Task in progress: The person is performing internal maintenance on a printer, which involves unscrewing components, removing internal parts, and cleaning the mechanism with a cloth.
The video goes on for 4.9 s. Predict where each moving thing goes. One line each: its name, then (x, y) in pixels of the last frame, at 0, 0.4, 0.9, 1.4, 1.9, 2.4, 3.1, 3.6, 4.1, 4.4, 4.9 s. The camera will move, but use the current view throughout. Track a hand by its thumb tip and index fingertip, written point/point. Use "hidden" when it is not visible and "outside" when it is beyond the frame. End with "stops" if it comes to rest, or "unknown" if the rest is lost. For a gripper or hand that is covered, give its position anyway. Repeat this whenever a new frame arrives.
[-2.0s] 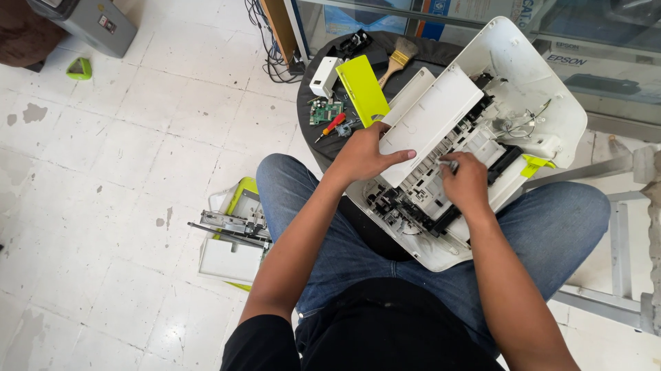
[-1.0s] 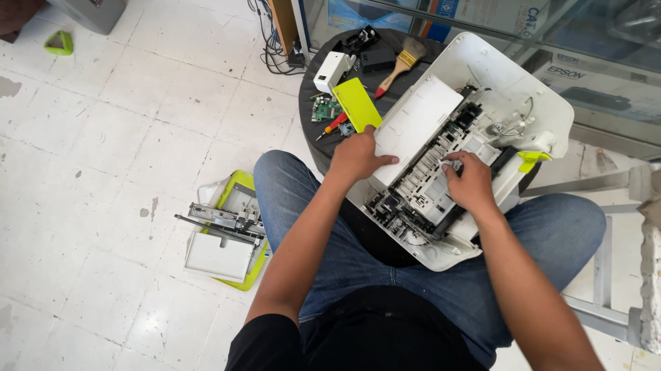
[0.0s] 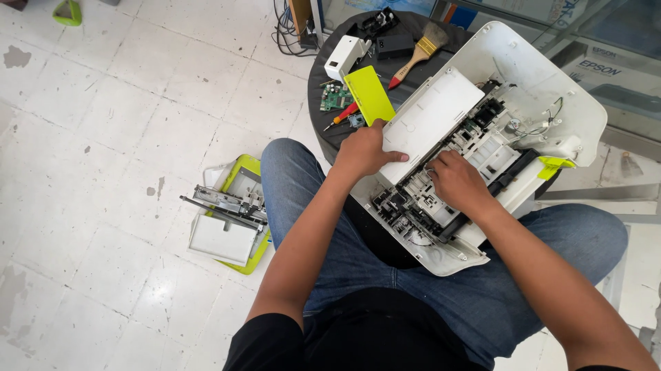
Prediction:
small grey cleaning cloth: (431, 173) (436, 171) (436, 171) (436, 178) (429, 176) (423, 174) (430, 180) (425, 177) (437, 177) (420, 178) (420, 185)
right hand: (430, 171)/(429, 168) (431, 171)/(429, 167) (435, 172)/(435, 166) (433, 179)/(431, 174) (430, 179)/(430, 173) (422, 174)/(421, 169) (431, 180)/(433, 175) (420, 178)/(420, 170) (430, 184)/(428, 174) (417, 180)/(415, 176) (417, 187)/(418, 184)

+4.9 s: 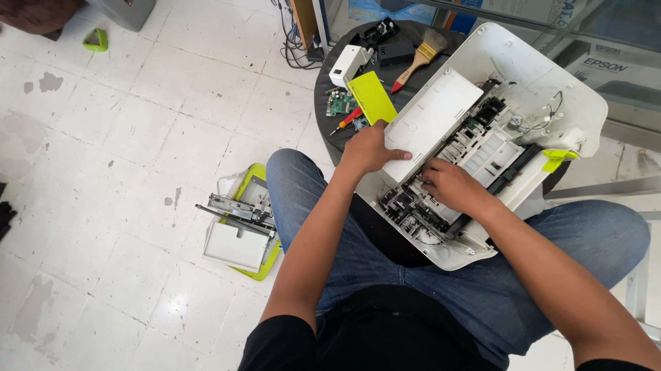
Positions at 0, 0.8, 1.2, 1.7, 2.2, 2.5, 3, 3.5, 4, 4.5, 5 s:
small grey cleaning cloth: (426, 182) (424, 176) (429, 174) (422, 182) (423, 185) (424, 187) (425, 189) (449, 153) (476, 147) (436, 171) (440, 164)
right hand: (422, 184)/(423, 182) (423, 179)/(421, 178) (424, 176)/(422, 173) (420, 185)/(418, 181) (419, 186)/(418, 185) (421, 189)/(421, 187) (420, 188)/(419, 187) (444, 157)/(442, 153) (469, 151)/(469, 143) (429, 174)/(428, 170) (424, 186)/(425, 181)

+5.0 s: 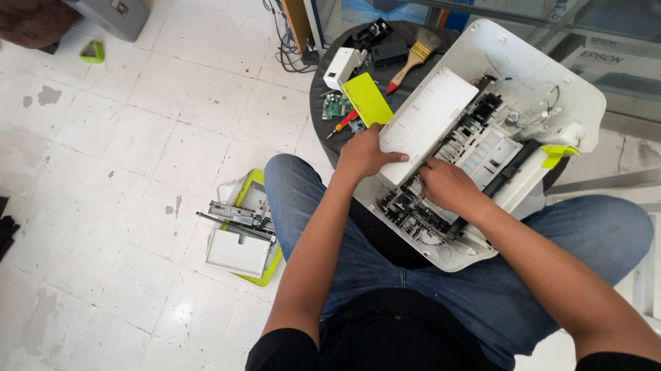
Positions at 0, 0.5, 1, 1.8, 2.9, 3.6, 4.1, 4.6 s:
small grey cleaning cloth: (439, 167) (442, 160) (446, 164) (455, 150) (463, 158) (446, 159) (442, 153) (450, 157)
right hand: (424, 189)/(425, 183) (432, 166)/(434, 160) (441, 168)/(438, 162) (448, 155)/(445, 148) (458, 162)/(455, 157) (446, 158)/(445, 155) (440, 156)/(438, 150) (448, 158)/(447, 153)

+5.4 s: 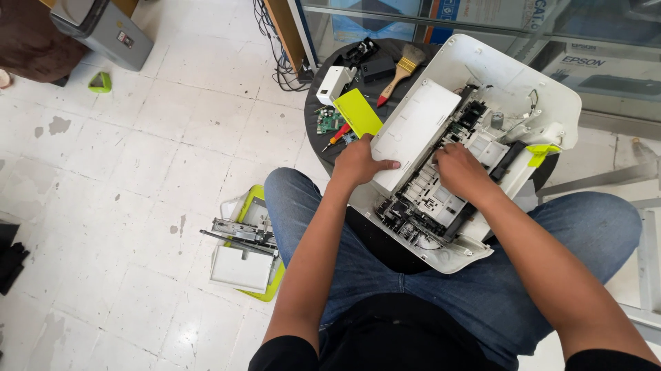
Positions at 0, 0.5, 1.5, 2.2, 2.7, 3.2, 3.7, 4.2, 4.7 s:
small grey cleaning cloth: (436, 158) (442, 150) (439, 155) (451, 147) (449, 149) (447, 151) (444, 156) (438, 160) (442, 156)
right hand: (437, 166)/(438, 159) (438, 154)/(439, 148) (444, 162)/(444, 157) (446, 152)/(450, 143) (448, 154)/(447, 143) (454, 148)/(447, 143) (444, 159)/(440, 152) (438, 160)/(435, 159) (441, 155)/(437, 153)

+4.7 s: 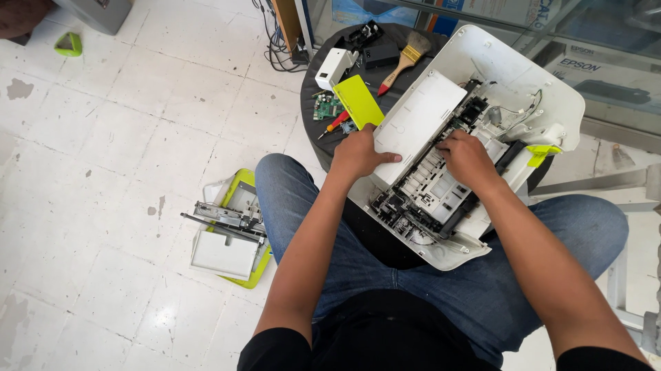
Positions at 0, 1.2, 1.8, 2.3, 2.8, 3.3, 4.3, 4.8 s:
small grey cleaning cloth: (441, 150) (450, 146) (445, 148) (445, 144) (450, 138) (450, 132) (453, 133) (459, 131)
right hand: (441, 150)/(436, 148) (449, 145)/(443, 142) (443, 150)/(443, 144) (444, 147)/(442, 142) (449, 141)/(445, 137) (447, 132)/(445, 129) (451, 135)/(448, 129) (460, 130)/(455, 124)

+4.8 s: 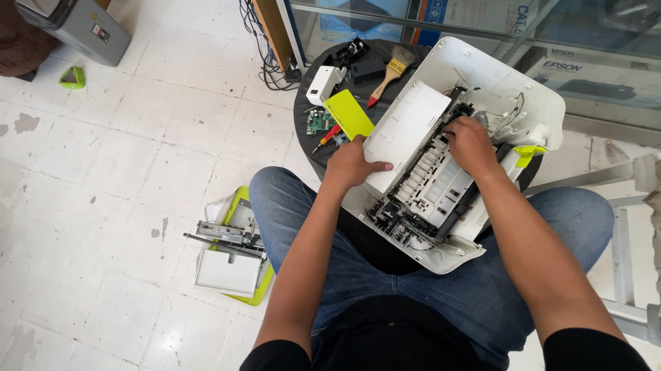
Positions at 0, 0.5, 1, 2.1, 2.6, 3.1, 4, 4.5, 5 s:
small grey cleaning cloth: (449, 135) (453, 130) (458, 132) (458, 133) (457, 137) (464, 120) (454, 131) stops
right hand: (450, 134)/(445, 129) (454, 130)/(448, 128) (460, 135)/(455, 130) (459, 135)/(456, 134) (458, 137)/(457, 131) (464, 120)/(463, 113) (454, 139)/(454, 133) (448, 134)/(444, 125) (452, 126)/(446, 123)

